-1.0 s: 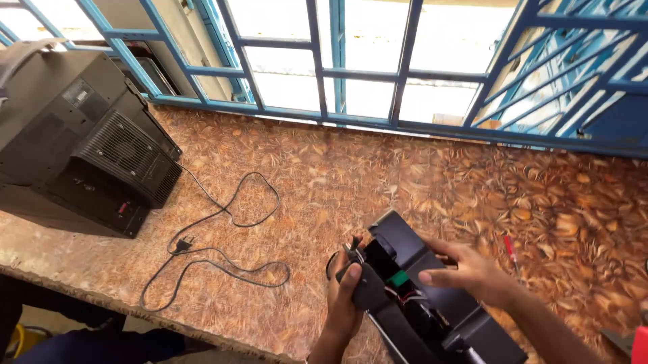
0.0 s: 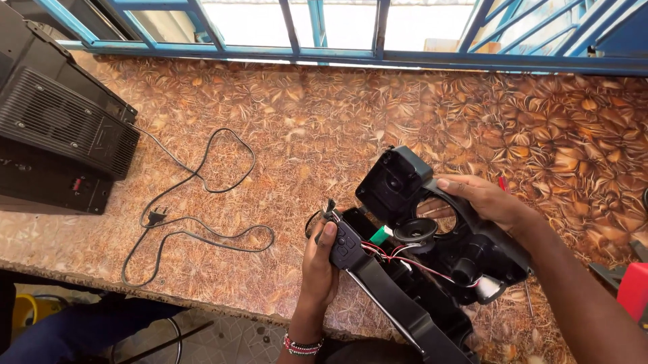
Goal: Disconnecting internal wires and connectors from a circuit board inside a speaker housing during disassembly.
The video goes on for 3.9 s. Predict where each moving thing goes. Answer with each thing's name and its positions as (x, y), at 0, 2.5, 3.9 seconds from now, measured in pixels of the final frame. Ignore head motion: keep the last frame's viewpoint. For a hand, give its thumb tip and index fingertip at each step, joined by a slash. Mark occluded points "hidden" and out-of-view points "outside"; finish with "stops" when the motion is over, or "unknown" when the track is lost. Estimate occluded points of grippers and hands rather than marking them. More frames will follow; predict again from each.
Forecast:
black front speaker shell with round opening: (440, 224) (424, 205) (438, 218)
left hand: (332, 225)/(342, 211) (310, 276)/(314, 264) (425, 247)/(410, 214)
right hand: (439, 184)/(419, 185) (574, 274)/(571, 234) (487, 284)/(518, 248)

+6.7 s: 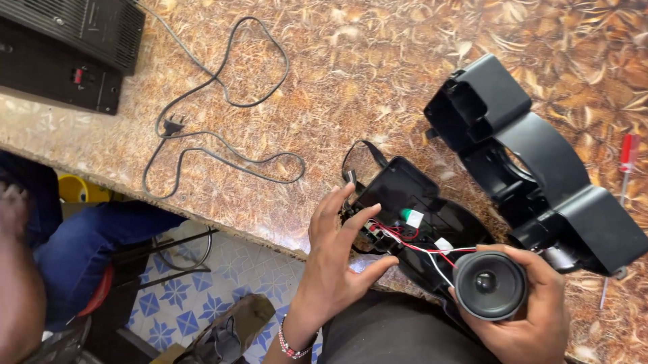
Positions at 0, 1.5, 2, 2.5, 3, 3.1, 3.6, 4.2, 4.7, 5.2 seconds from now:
black back speaker shell with strap: (430, 238) (463, 243) stops
round black speaker driver: (489, 285) (526, 278) (515, 290) (530, 271) (510, 259) (510, 260) (525, 268) (527, 268) (534, 271) (537, 274)
small green circuit board: (378, 233) (378, 233) (378, 233) (378, 233) (383, 234) (384, 234) (389, 232) (389, 233) (391, 237) (397, 239)
left hand: (394, 256)/(378, 209) (401, 271)/(352, 218) (373, 256)/(373, 245) (321, 235)/(326, 231) (374, 249)/(375, 238) (376, 249)/(376, 238) (378, 250)/(376, 237) (372, 246)/(374, 238) (372, 244)/(376, 237) (380, 246)/(381, 239)
right hand: (453, 295)/(496, 250) (488, 283)/(556, 246) (473, 303)/(539, 254) (526, 289)/(534, 244) (505, 275)/(510, 249) (502, 274)/(510, 249) (534, 287)/(521, 258) (535, 285)/(523, 256) (542, 294)/(531, 261) (521, 296)/(540, 265)

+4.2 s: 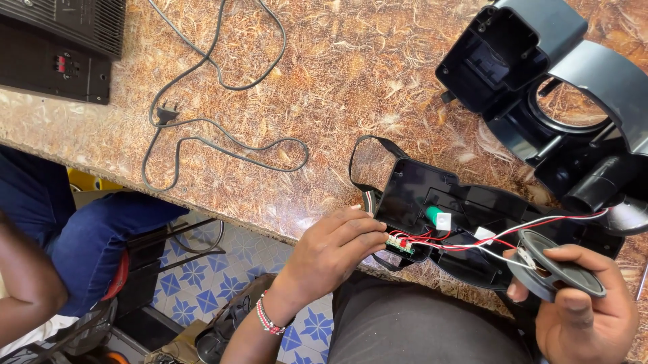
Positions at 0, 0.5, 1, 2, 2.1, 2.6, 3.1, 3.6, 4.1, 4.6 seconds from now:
black front speaker shell with round opening: (565, 108) (565, 108) (565, 108) (565, 108) (565, 108) (565, 108) (574, 98) (507, 118) stops
round black speaker driver: (557, 266) (565, 271) (568, 273) (534, 260) (535, 258) (538, 266) stops
small green circuit board: (400, 243) (402, 243) (404, 243) (438, 251) (444, 248) (443, 249) (442, 257) (424, 258) (419, 249) (422, 248)
left hand: (382, 245)/(384, 236) (381, 243)/(386, 236) (391, 245)/(392, 237) (434, 252)/(436, 245) (440, 250)/(441, 241) (441, 249)/(440, 235) (436, 265)/(439, 251) (410, 251)/(415, 232) (405, 239)/(413, 219) (400, 273)/(399, 252)
right hand: (567, 288)/(551, 251) (576, 300)/(561, 257) (549, 298)/(571, 261) (518, 292)/(563, 238) (520, 292)/(565, 236) outside outside (596, 100)/(592, 82) (427, 278)/(431, 240) (427, 269)/(440, 239)

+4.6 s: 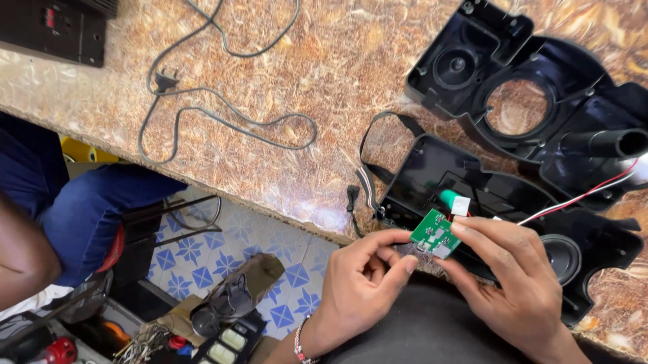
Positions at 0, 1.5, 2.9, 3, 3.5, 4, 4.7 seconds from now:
left hand: (411, 259)/(410, 238) (416, 254)/(416, 250) stops

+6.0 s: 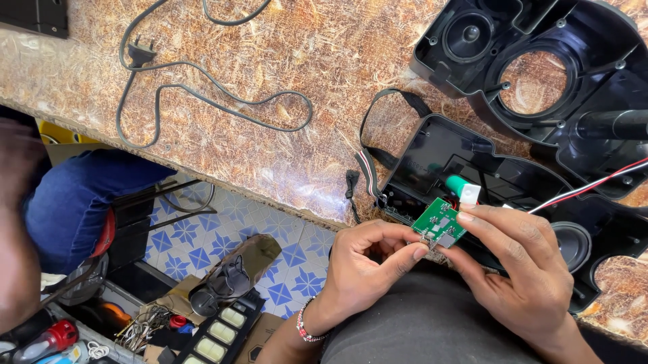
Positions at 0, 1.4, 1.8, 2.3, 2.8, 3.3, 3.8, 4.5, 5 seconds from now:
small green circuit board: (439, 224) (439, 228) (446, 232) (448, 232) (442, 223) (444, 211) (450, 218) (448, 208) (451, 211)
left hand: (424, 247)/(420, 241) (416, 232)/(421, 211) (424, 229)/(430, 219) (428, 230)/(437, 220) (455, 256)/(428, 182) (451, 230)/(451, 181) (440, 231)/(456, 198) (441, 227)/(445, 203) (453, 243)/(443, 209)
right hand: (443, 242)/(464, 218) (446, 244)/(466, 218) (450, 258)/(472, 216) (469, 235)/(474, 213) (473, 238)/(479, 241) (470, 234)/(473, 232) (464, 233)/(470, 219) (462, 228)/(466, 222) (461, 225)/(469, 230)

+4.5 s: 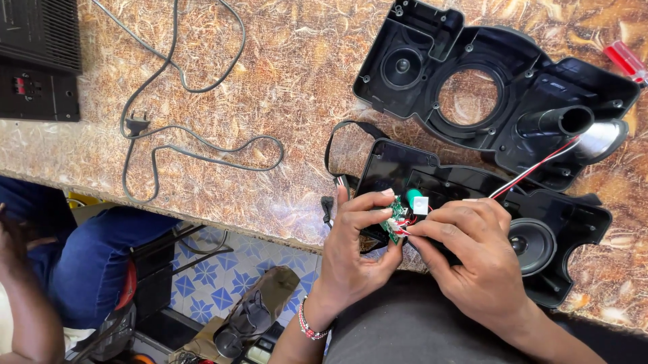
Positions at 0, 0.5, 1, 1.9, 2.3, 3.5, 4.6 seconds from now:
red and white wires: (501, 190) (505, 192) (502, 193) (479, 213) (482, 220) (486, 221) (491, 208)
left hand: (397, 238)/(387, 216) (408, 250)/(387, 222) (405, 249)/(373, 240) (411, 253)/(377, 228) stops
right hand: (411, 236)/(414, 230) (410, 234)/(416, 237) (409, 242)/(415, 241) (480, 231)/(482, 201) (498, 217)/(488, 212) (496, 228)/(465, 230) (445, 232)/(445, 222)

